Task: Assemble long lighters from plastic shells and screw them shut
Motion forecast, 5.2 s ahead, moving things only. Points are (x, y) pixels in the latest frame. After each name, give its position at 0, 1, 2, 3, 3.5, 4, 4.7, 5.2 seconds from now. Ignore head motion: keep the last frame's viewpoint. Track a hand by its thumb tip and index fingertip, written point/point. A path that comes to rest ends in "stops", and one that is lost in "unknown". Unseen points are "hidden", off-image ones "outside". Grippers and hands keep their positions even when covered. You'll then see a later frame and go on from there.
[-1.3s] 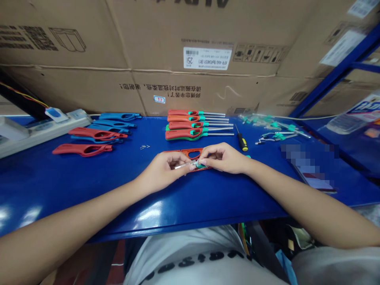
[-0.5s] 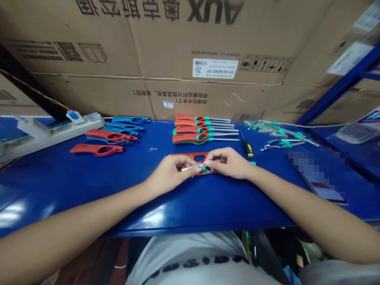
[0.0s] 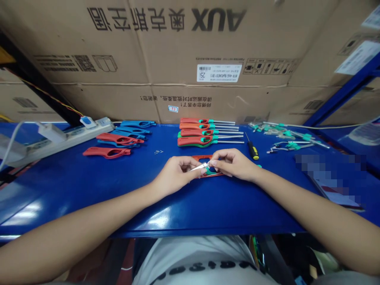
red lighter body with metal tube: (210, 173) (207, 173) (207, 172) (202, 174) (207, 171) stops
red lighter cover shell: (201, 158) (201, 158) (201, 158) (201, 158) (201, 159) (202, 154) (202, 164) (202, 166)
left hand: (207, 171)/(204, 172) (204, 168)/(203, 167) (197, 175)/(199, 174) (196, 174)/(197, 174) (192, 166)/(192, 167) (183, 159)/(194, 158) (196, 171)/(195, 163) (197, 176)/(197, 168)
right hand: (208, 164)/(211, 167) (209, 161)/(211, 167) (209, 166)/(202, 166) (210, 177)/(200, 179) (221, 157)/(212, 159) (217, 160)/(220, 159) (215, 176)/(207, 158) (214, 172)/(208, 161)

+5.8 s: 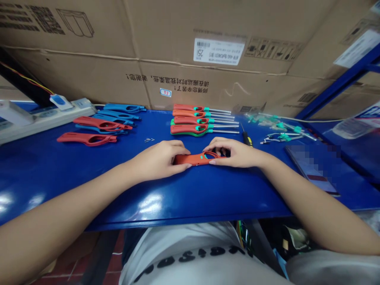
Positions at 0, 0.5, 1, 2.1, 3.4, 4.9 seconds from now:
red lighter cover shell: (197, 159) (198, 159) (198, 159) (190, 144) stops
left hand: (189, 165)/(191, 159) (189, 165)/(191, 159) (188, 166)/(191, 159) (180, 146)/(183, 141) (190, 166)/(207, 165) (190, 164)/(207, 166)
right hand: (211, 163)/(202, 153) (212, 165)/(206, 154) (211, 165)/(206, 154) (213, 159)/(214, 159) (212, 160)/(210, 162) (209, 162)/(211, 165)

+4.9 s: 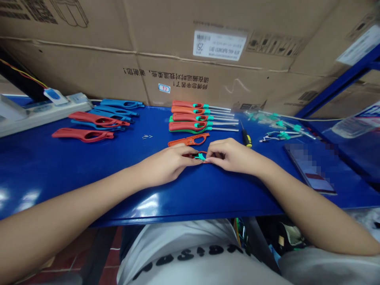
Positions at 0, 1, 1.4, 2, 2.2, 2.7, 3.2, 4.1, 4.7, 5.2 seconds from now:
red lighter body with metal tube: (200, 158) (204, 158) (203, 158) (199, 159) (199, 159) (198, 160) (198, 161) (199, 145) (196, 154) (196, 155)
red lighter cover shell: (189, 140) (190, 140) (198, 144) (199, 142) (197, 141) (196, 156) (196, 158) (198, 142) (195, 152) (196, 154)
left hand: (188, 162)/(205, 164) (193, 164)/(205, 164) (192, 158)/(200, 155) (189, 150)/(195, 142) (188, 150)/(194, 140) (186, 162)/(186, 158) (181, 163)/(186, 157) (185, 149)/(184, 145) (193, 160)/(190, 158) (194, 161)/(190, 159)
right hand: (208, 160)/(210, 163) (212, 147)/(201, 146) (209, 148)/(210, 148) (212, 143)/(211, 145) (212, 137)/(210, 137) (206, 163)/(200, 151) (206, 166)/(199, 153) (212, 148)/(215, 147) (208, 157)/(199, 150) (204, 158)/(196, 153)

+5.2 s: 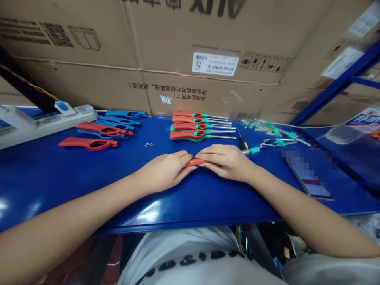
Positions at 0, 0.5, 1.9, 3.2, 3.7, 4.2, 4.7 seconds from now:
red lighter cover shell: (196, 161) (196, 157) (192, 156) (190, 162) (200, 165) (195, 169) (195, 168)
black and yellow screwdriver: hidden hidden hidden hidden (245, 121) (188, 150) (183, 148)
green plastic collar: (255, 150) hidden (212, 153) (214, 160) (222, 160) hidden hidden
left hand: (195, 168)/(191, 166) (190, 163)/(188, 161) (193, 162)/(182, 170) (181, 165)/(180, 158) (186, 174)/(190, 168) (189, 175)/(188, 171) (190, 175)/(189, 170)
right hand: (204, 165)/(196, 160) (206, 162)/(201, 152) (214, 156)/(211, 154) (237, 144)/(241, 139) (241, 126)/(240, 117) (188, 151)/(182, 147) (183, 148)/(178, 146)

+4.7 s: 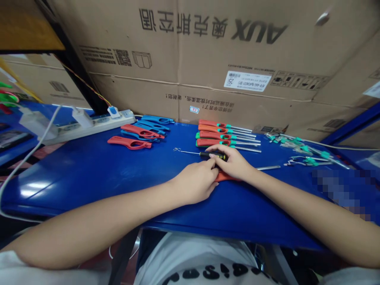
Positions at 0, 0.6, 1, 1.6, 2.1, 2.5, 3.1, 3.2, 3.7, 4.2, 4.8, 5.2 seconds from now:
red lighter body with metal tube: (223, 177) (239, 182) (241, 180) (241, 180) (241, 180) (241, 181) stops
red lighter cover shell: (223, 177) (237, 181) (240, 179) (240, 179) (240, 179) (239, 180) stops
black and yellow screwdriver: (215, 156) (256, 134) (265, 137) (261, 141) (273, 144) (265, 155) (258, 150) (257, 150) (253, 155) (249, 153) (248, 152) (241, 156)
small silver screw: hidden (216, 148) (225, 158) (225, 164) (228, 166) (236, 177) (234, 178) (233, 178) (235, 178) (236, 179) hidden hidden
left hand: (217, 183)/(215, 177) (226, 190)/(229, 178) (226, 169)/(223, 156) (226, 166)/(226, 167) (226, 170)/(226, 170) (230, 187)/(232, 187) (223, 190)/(231, 176) (223, 189)/(231, 176) (225, 188)/(226, 183) stops
right hand: (211, 155)/(206, 153) (265, 124)/(262, 130) (281, 119)/(269, 130) (275, 123)/(266, 132) (268, 137)/(272, 135) (252, 161)/(251, 144) (244, 155)/(248, 135) (244, 156)/(246, 135) (239, 165)/(250, 136) (236, 166)/(242, 136) (235, 161)/(231, 139) (234, 156)/(224, 142)

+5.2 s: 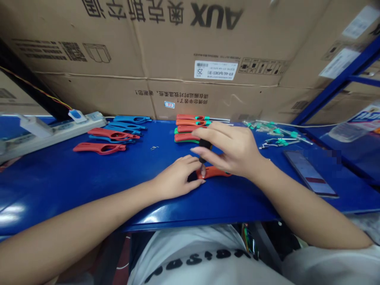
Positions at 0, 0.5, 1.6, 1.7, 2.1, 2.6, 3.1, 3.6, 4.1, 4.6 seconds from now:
right hand: (196, 148)/(188, 135) (207, 139)/(191, 124) (210, 135)/(193, 127) (203, 144)/(197, 133) (202, 146)/(198, 132) (210, 140)/(193, 128) (206, 143)/(197, 139) (203, 149)/(197, 138) (209, 146)/(193, 136) (215, 139)/(194, 130)

